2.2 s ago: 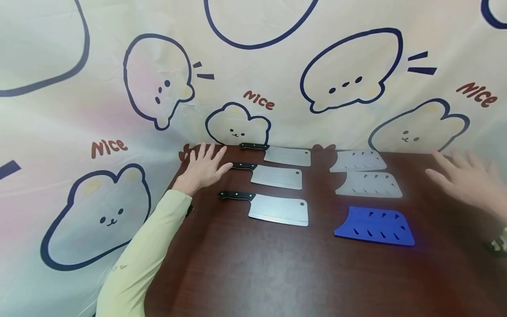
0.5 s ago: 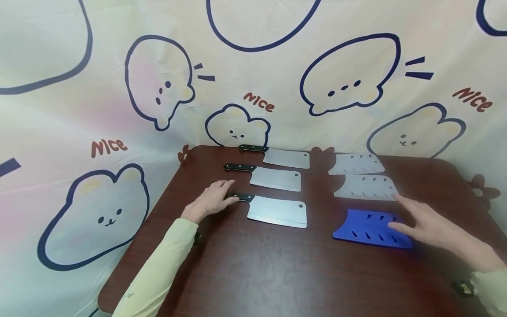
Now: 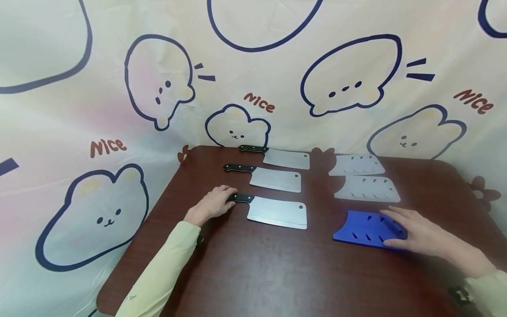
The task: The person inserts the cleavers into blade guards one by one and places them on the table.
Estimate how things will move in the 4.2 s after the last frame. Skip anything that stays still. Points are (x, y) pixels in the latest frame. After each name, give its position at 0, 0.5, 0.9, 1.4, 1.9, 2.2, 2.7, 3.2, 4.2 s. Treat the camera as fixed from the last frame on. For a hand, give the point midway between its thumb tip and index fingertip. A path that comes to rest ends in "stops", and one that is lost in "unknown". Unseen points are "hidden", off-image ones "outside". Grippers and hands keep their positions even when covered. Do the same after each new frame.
steel cleaver with black handle: (266, 210) (266, 209) (266, 207) (274, 207) (278, 202) (277, 202) stops
blue blade guard: (375, 229) (373, 229) (373, 228) (372, 226) (374, 219) (368, 217) (364, 219) (360, 216) (361, 216)
right hand: (376, 228) (370, 233) (370, 231) (369, 231) (374, 224) (369, 224) (365, 226) (361, 223) (362, 223)

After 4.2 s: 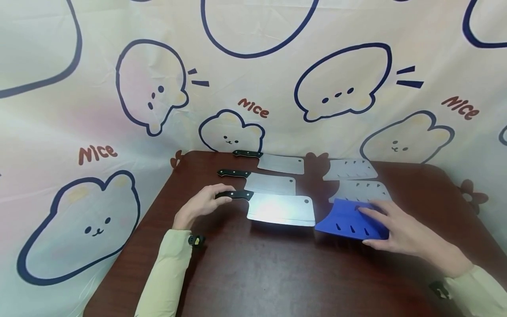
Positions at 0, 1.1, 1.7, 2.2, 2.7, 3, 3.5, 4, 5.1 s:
steel cleaver with black handle: (269, 206) (266, 208) (269, 206) (268, 207) (270, 212) (266, 204) (268, 205) (266, 203) (263, 197)
blue blade guard: (356, 220) (349, 223) (349, 225) (346, 227) (355, 223) (357, 223) (356, 221) (355, 220) (350, 214)
left hand: (228, 196) (225, 195) (227, 193) (227, 195) (229, 194) (224, 191) (226, 192) (224, 191) (219, 190)
right hand: (357, 227) (349, 231) (348, 234) (346, 235) (354, 232) (357, 231) (355, 230) (353, 229) (351, 222)

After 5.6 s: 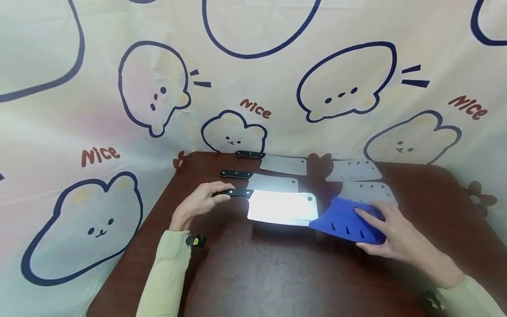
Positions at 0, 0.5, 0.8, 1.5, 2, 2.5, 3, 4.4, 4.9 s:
steel cleaver with black handle: (269, 204) (272, 212) (273, 213) (281, 218) (281, 209) (281, 208) (282, 209) (300, 215) (305, 217)
blue blade guard: (353, 222) (347, 226) (345, 227) (336, 233) (334, 221) (333, 218) (335, 220) (323, 224) (321, 223)
left hand: (227, 194) (231, 198) (232, 199) (241, 201) (238, 195) (238, 194) (240, 194) (258, 199) (265, 199)
right hand: (351, 230) (346, 234) (345, 234) (338, 238) (336, 228) (336, 225) (337, 226) (325, 231) (323, 230)

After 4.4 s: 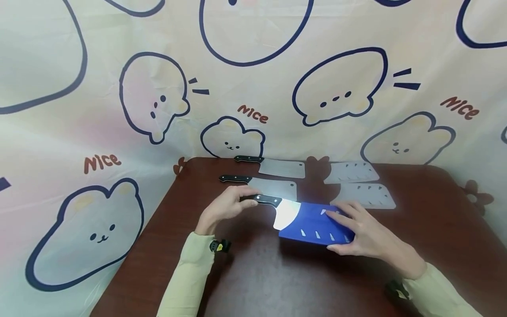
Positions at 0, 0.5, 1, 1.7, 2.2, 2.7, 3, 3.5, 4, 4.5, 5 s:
steel cleaver with black handle: (297, 217) (303, 218) (304, 218) (298, 228) (306, 232) (308, 238) (308, 241) stops
blue blade guard: (320, 225) (319, 224) (319, 223) (312, 234) (322, 237) (324, 243) (323, 245) stops
left hand: (256, 202) (263, 202) (263, 203) (255, 211) (261, 215) (266, 221) (265, 226) (263, 221) (254, 196) (245, 183) (240, 182)
right hand: (322, 232) (321, 230) (320, 231) (326, 235) (327, 240) (336, 244) (337, 247) (334, 239) (339, 211) (346, 198) (353, 198)

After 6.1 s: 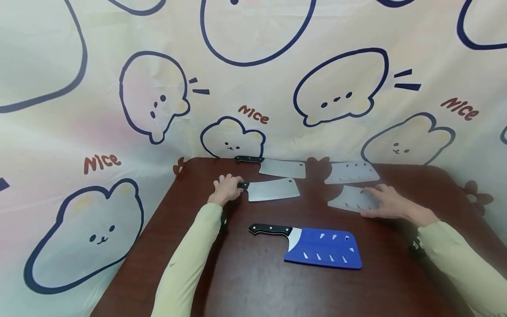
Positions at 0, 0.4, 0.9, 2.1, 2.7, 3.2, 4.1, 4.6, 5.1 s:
steel cleaver with black handle: (264, 189) (268, 192) (271, 189) (273, 194) (272, 196) (271, 196) (270, 202) (269, 200) (271, 198)
right hand: (356, 201) (356, 203) (352, 206) (350, 204) (352, 204) (350, 204) (351, 212) stops

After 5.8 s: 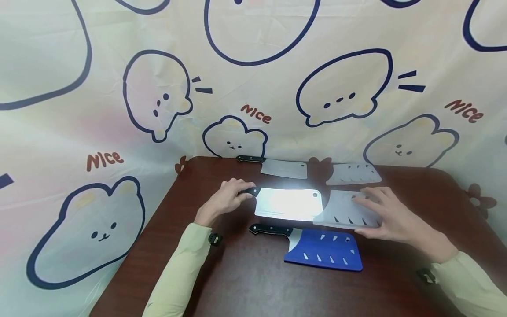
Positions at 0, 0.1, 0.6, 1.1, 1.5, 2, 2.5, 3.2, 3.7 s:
steel cleaver with black handle: (276, 202) (277, 202) (278, 207) (285, 212) (284, 207) (281, 208) (282, 209) (286, 210) (286, 209)
translucent white blade guard: (350, 210) (349, 210) (346, 214) (339, 222) (344, 215) (346, 217) (344, 216) (339, 213) (339, 212)
left hand: (248, 193) (248, 193) (251, 197) (258, 202) stops
right hand: (350, 217) (349, 217) (346, 222) (340, 230) (357, 209) (362, 216) (357, 215) (354, 213) (352, 213)

